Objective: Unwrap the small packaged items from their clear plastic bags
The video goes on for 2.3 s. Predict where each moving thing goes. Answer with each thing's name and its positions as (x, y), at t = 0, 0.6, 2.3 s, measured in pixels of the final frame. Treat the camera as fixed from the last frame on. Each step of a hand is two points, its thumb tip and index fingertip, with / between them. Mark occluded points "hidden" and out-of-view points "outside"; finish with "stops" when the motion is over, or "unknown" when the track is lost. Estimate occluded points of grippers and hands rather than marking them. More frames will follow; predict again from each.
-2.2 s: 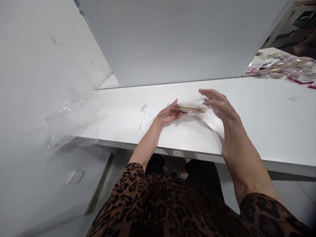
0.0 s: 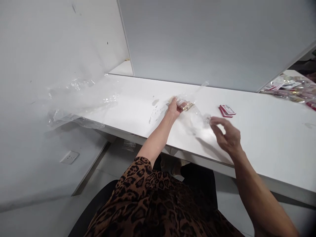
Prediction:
gold foil sachets: (185, 105) (190, 111) (193, 112)
clear plastic wrapper bag: (197, 117) (185, 142) (205, 127)
left hand: (177, 97)/(181, 96) (191, 96)/(198, 104) (206, 105)/(200, 105)
right hand: (209, 127)/(207, 123) (192, 109)/(192, 106) (216, 96)/(218, 103)

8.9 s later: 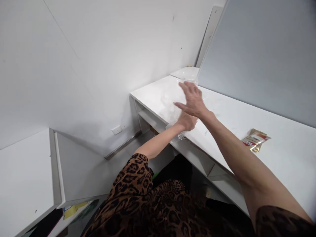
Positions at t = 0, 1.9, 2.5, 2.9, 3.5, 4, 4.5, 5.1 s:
bunch of empty clear plastic bags: (177, 109) (206, 113) (206, 113) (202, 127) (194, 134) (195, 93) (196, 60) (196, 60)
right hand: (177, 103)/(178, 89) (222, 119)/(231, 116) (210, 123)/(212, 109) (202, 129)/(210, 128) (223, 143)/(222, 129) (235, 170)/(238, 162) (236, 170)/(233, 164) (269, 161)/(268, 158)

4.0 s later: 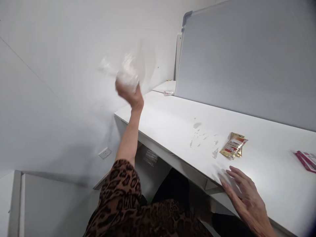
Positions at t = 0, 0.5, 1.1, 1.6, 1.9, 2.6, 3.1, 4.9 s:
gold foil sachets: (234, 145) (234, 145) (234, 145) (236, 140) (236, 138) (237, 136) stops
bunch of empty clear plastic bags: (176, 106) (172, 78) stops
stack of red and white packets: (307, 161) (307, 161) (307, 161) (307, 161) (302, 153) outside outside outside
right hand: (223, 184)/(224, 173) (223, 184)/(221, 176) (250, 169)/(249, 164) (272, 152)/(273, 147) (301, 156)/(310, 156) outside outside outside

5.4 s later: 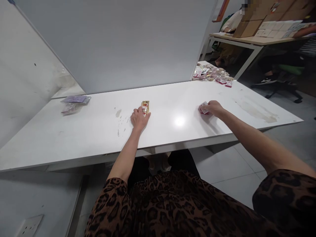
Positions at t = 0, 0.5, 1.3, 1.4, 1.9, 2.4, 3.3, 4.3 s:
gold foil sachets: (145, 108) (145, 108) (145, 108) (145, 109) (145, 109) (145, 109) (144, 114) (147, 119)
stack of red and white packets: (204, 109) (196, 107) (215, 102) (215, 97) hidden hidden hidden hidden
left hand: (149, 113)/(142, 108) (149, 113)/(141, 108) (147, 114)/(141, 109) (147, 114)/(141, 109) (146, 115)/(142, 110) (145, 114)/(138, 105) (143, 110)/(141, 107) (148, 114)/(139, 106)
right hand: (199, 108)/(204, 106) (191, 113)/(196, 103) (211, 103)/(216, 104) (210, 96)/(215, 97) (190, 83)/(191, 84) (148, 106)/(151, 103) (139, 114)/(142, 112) (146, 116)/(149, 112)

